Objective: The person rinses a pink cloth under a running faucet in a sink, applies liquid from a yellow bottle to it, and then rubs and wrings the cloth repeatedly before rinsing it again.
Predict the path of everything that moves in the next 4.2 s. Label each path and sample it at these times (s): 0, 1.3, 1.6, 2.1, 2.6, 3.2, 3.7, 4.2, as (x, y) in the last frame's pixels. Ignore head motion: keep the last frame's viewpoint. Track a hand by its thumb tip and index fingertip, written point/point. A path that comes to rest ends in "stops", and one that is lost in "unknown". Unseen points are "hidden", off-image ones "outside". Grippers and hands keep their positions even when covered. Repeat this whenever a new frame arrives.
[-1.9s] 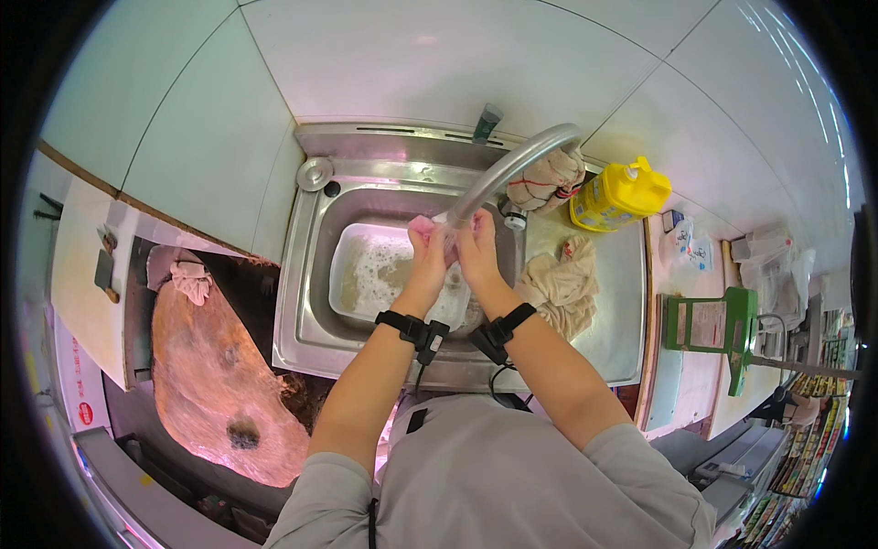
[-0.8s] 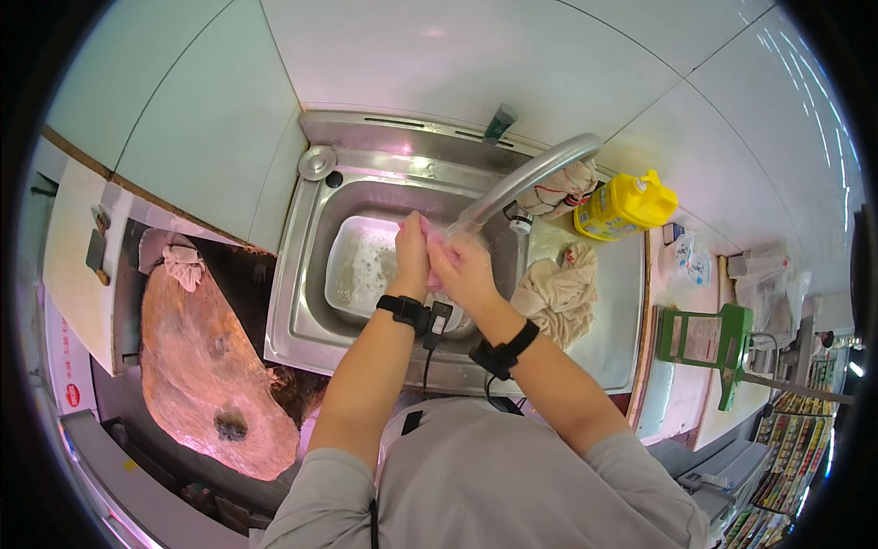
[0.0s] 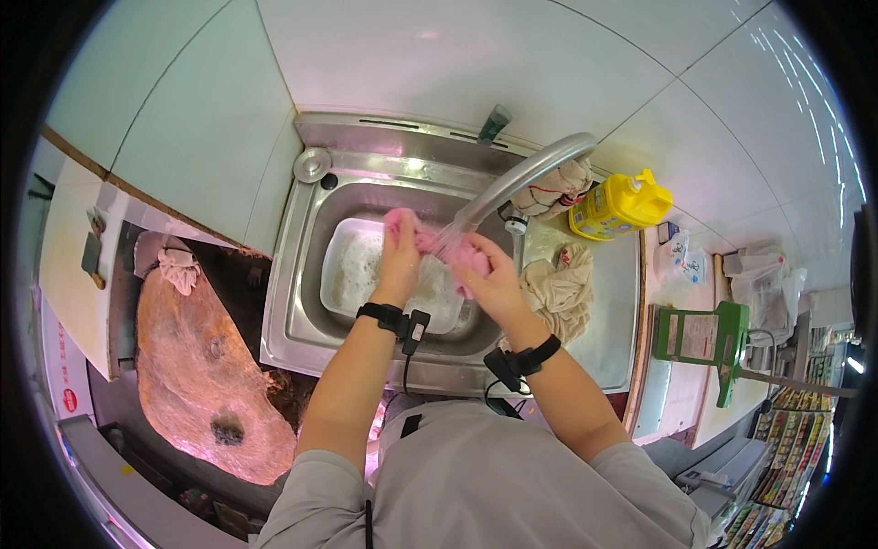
pink cloth: (435, 243) (441, 242) (450, 251) (437, 243) (452, 262) (440, 233) (449, 266) (426, 256)
left hand: (403, 217)/(411, 218) (427, 216)/(448, 231) (425, 222)/(444, 234) (424, 224)/(437, 229) (424, 220)/(435, 229) (432, 214)/(445, 222) (439, 226)/(453, 234) (398, 247)/(392, 240)
right hand: (462, 263)/(460, 247) (449, 228)/(460, 236) (440, 223)/(446, 228) (434, 245)/(445, 247) (436, 225)/(448, 234) (446, 236)/(453, 240) (446, 238)/(454, 245) (483, 231)/(482, 234)

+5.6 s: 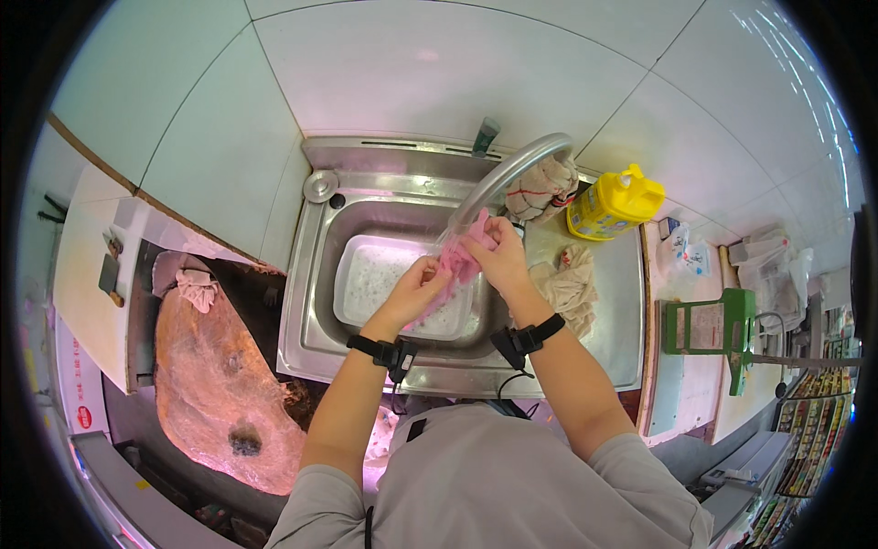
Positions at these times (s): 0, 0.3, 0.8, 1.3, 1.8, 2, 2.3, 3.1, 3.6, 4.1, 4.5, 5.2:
pink cloth: (457, 261) (453, 266) (445, 268) (453, 255) (469, 247) (474, 248) (475, 253) (444, 267) (457, 288) (411, 282) (443, 272) (433, 263)
left hand: (448, 275)/(447, 272) (459, 283)/(432, 253) (417, 244)/(419, 242) (430, 274)/(424, 246) (443, 281)/(436, 250) (449, 273)/(451, 260) (437, 243)/(449, 234) (406, 239)/(410, 231) (417, 268)/(398, 244) (410, 270)/(412, 256) (424, 259)/(428, 238) (399, 246)/(394, 223)
right hand: (466, 242)/(478, 224) (463, 238)/(469, 224) (471, 264)/(461, 240) (477, 242)/(476, 231) (493, 219)/(487, 210) (503, 214)/(486, 210) (523, 219)/(478, 226) (488, 253)/(467, 257) (474, 267)/(482, 246) (479, 267)/(481, 273) (450, 276)/(449, 266) (484, 271)/(476, 271)

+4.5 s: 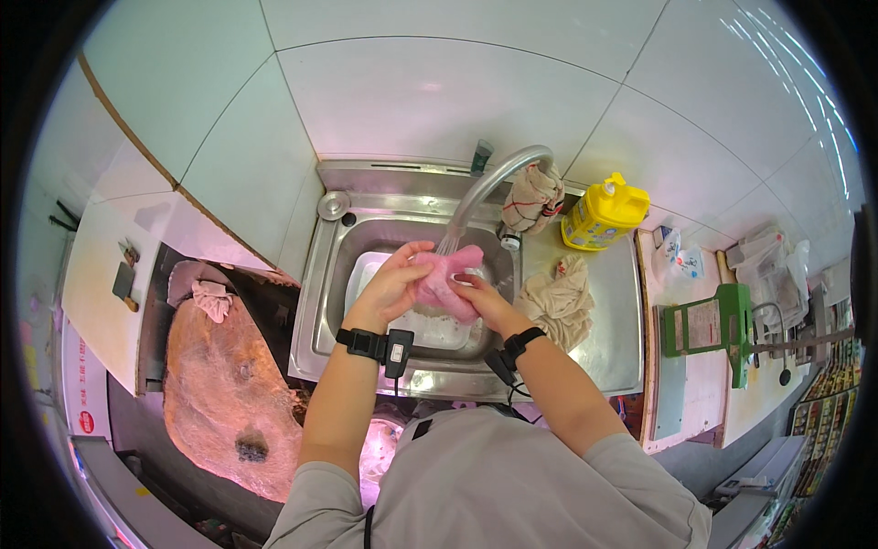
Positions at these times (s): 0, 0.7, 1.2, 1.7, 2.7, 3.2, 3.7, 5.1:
left hand: (428, 265)/(431, 247) (405, 254)/(401, 234) (405, 248)/(399, 232) (401, 274)/(403, 245) (403, 260)/(398, 265) (470, 293)/(470, 278) (452, 255)/(439, 245) (453, 276)/(446, 272)
right hand: (453, 285)/(452, 278) (485, 281)/(478, 283) (480, 272)/(484, 257) (494, 246)/(493, 242) (485, 264)/(487, 271) (466, 262)/(460, 260) (457, 253)/(452, 244) (459, 241)/(458, 262)

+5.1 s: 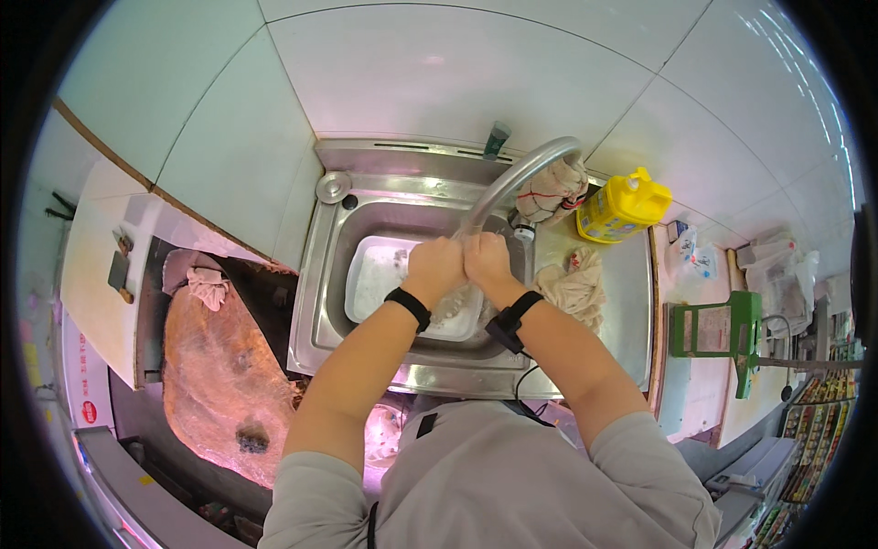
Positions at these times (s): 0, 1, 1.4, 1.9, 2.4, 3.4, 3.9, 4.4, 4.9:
pink cloth: (462, 258) (456, 259) (448, 243) (474, 268) (456, 261) (456, 256) (469, 246) (463, 258) (478, 267)
left hand: (462, 267)/(454, 262) (458, 282)/(453, 242) (463, 248)/(453, 233) (450, 288)/(467, 244) (460, 263)/(452, 257) (446, 262)/(446, 258) (417, 249)/(420, 255) (451, 269)/(433, 229) (473, 263)/(474, 238)
right hand: (470, 230)/(467, 252) (463, 248)/(457, 246) (476, 241)/(453, 251) (473, 246)/(460, 248) (472, 230)/(460, 254) (466, 254)/(464, 245) (507, 232)/(496, 228) (482, 235)/(463, 237) (493, 236)/(453, 248)

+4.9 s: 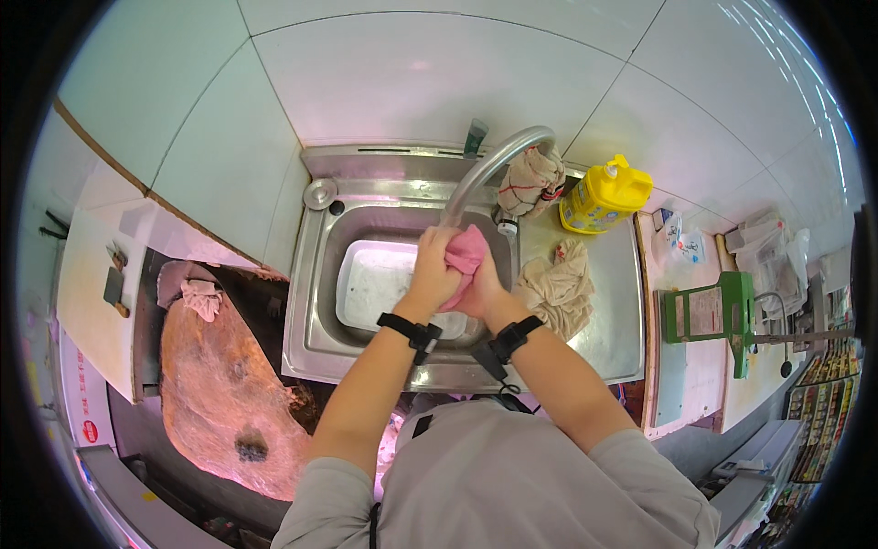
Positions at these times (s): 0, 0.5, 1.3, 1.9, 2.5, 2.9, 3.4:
pink cloth: (464, 262) (452, 269) (450, 300) (449, 253) (451, 273) (447, 303) (442, 339)
left hand: (460, 259)/(459, 234) (436, 272)/(436, 232) (461, 302)/(460, 295) (434, 259)/(437, 232) (436, 267)/(450, 236) (453, 279)/(442, 262) (449, 338)/(450, 328)
right hand: (477, 231)/(439, 244) (450, 247)/(437, 250) (443, 250)/(448, 264) (456, 230)/(442, 249) (441, 231)/(435, 240) (449, 240)/(454, 253) (432, 300)/(445, 306)

